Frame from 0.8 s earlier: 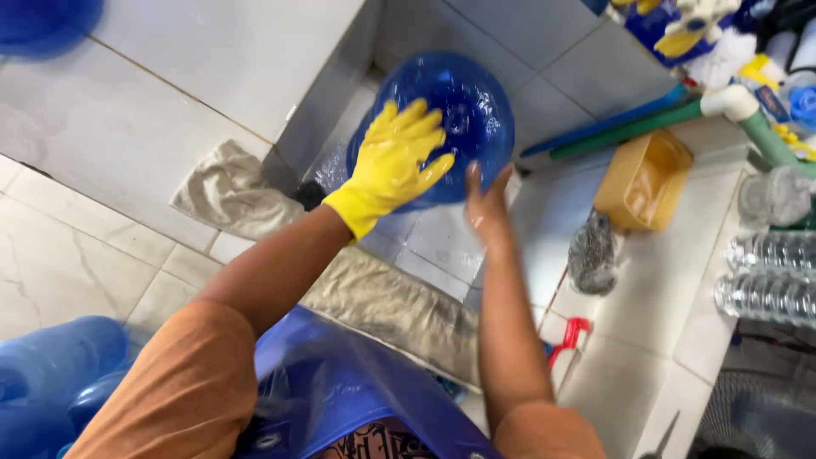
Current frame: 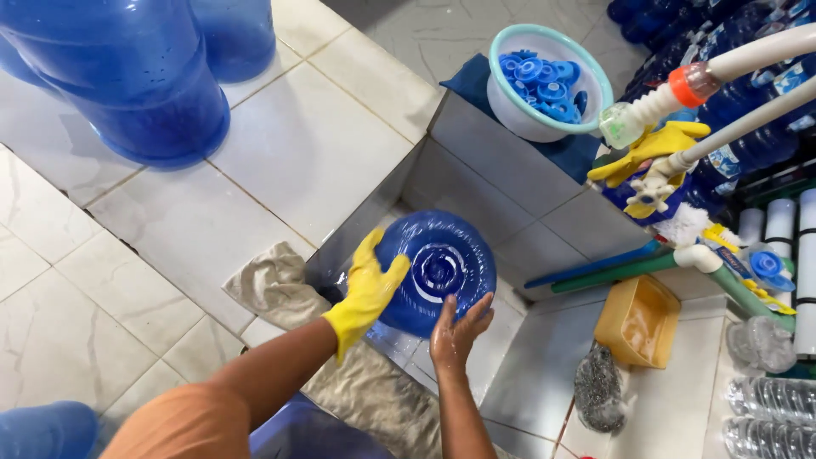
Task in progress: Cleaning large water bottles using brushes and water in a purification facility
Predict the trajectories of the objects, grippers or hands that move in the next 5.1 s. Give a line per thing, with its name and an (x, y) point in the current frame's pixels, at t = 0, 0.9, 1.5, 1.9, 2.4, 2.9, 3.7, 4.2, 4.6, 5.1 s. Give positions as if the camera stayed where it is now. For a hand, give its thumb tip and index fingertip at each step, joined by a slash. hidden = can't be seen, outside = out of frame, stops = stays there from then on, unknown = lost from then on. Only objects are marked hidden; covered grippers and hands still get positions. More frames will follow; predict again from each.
large blue water bottle: (431, 274) (416, 299) (431, 249) (433, 251) (433, 234) (442, 223) (439, 254) (438, 290) (442, 259) (444, 228)
left hand: (403, 255)/(381, 237) (400, 273)/(392, 237) (415, 249)/(384, 229) (416, 232)/(413, 202) (421, 235)/(421, 216) (449, 204)/(436, 208) (425, 259)/(421, 254) (458, 293)/(453, 284) (484, 205)/(486, 208) (450, 225)/(454, 220)
right hand: (451, 298)/(491, 293) (438, 330)/(474, 317) (451, 264)/(490, 251) (465, 266)/(497, 257) (476, 240)/(499, 228) (635, 184)/(673, 186) (495, 233)/(491, 243) (441, 244)/(434, 236) (479, 266)/(492, 252) (483, 232)/(488, 222)

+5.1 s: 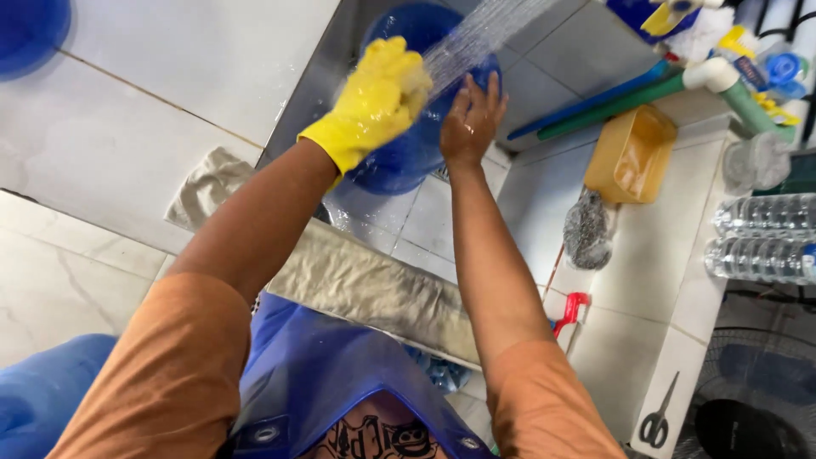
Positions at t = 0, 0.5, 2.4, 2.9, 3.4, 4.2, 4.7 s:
large blue water bottle: (414, 96) (389, 93) (386, 103) (386, 94) (415, 124) (441, 167) (472, 185)
left hand: (422, 92)/(425, 84) (383, 34)/(376, 45) (400, 74)/(402, 75) (370, 108)/(372, 91) (427, 156)/(430, 134) (378, 87)/(362, 136) (403, 105)/(383, 151)
right hand: (463, 92)/(467, 76) (393, 106)/(382, 104) (478, 70)/(478, 85) unknown

